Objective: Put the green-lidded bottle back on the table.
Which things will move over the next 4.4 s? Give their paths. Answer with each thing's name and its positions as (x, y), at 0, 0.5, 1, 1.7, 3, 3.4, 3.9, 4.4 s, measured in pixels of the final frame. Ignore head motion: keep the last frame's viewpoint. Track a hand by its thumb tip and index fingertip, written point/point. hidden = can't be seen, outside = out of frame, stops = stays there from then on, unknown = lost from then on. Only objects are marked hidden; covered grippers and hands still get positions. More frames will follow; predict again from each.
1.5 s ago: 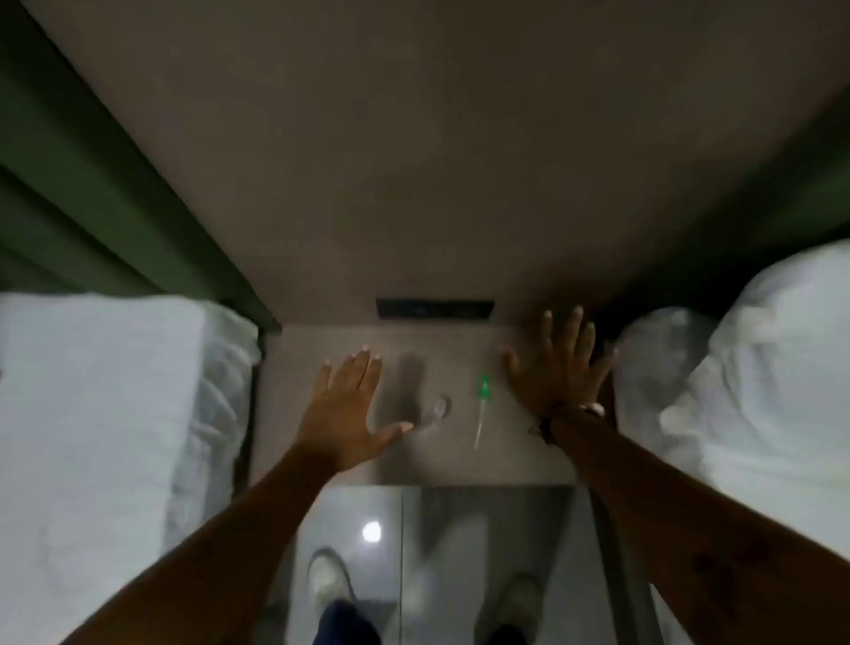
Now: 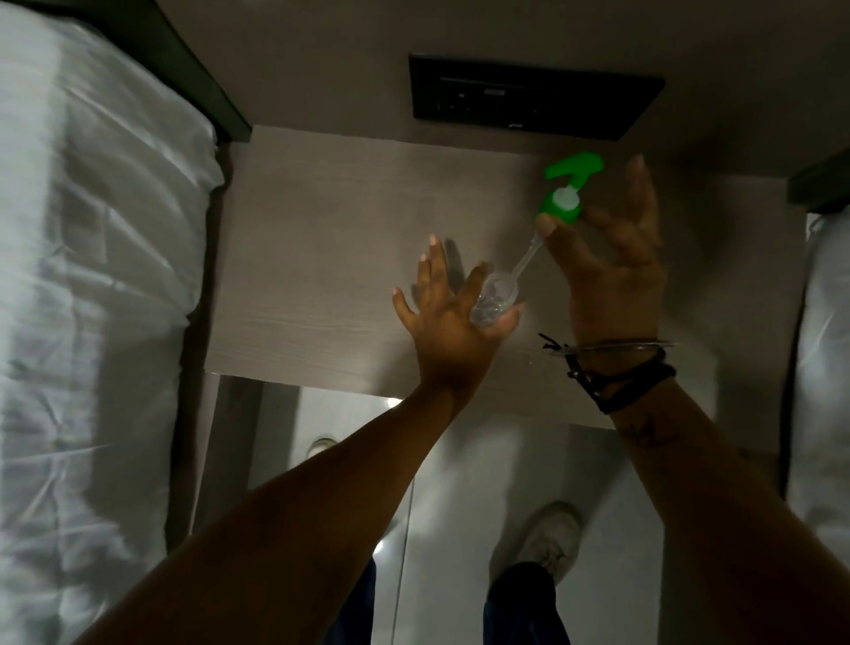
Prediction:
green pump lid with tube: (564, 197) (498, 281) (502, 277) (507, 279) (504, 277) (508, 279) (508, 281) (507, 287)
left hand: (520, 309)/(488, 252) (502, 296)/(489, 288) (513, 298)/(487, 271) (496, 290)/(483, 273) (513, 305)/(488, 274) (510, 303)/(489, 282) (512, 307)/(489, 274) (514, 312)/(493, 277)
right hand: (541, 218)/(564, 195) (480, 308)/(522, 253) (480, 305)/(499, 257) (477, 313)/(516, 247) (486, 301)/(504, 276) (486, 290)/(517, 286) (478, 302)/(512, 257) (492, 303)/(491, 266)

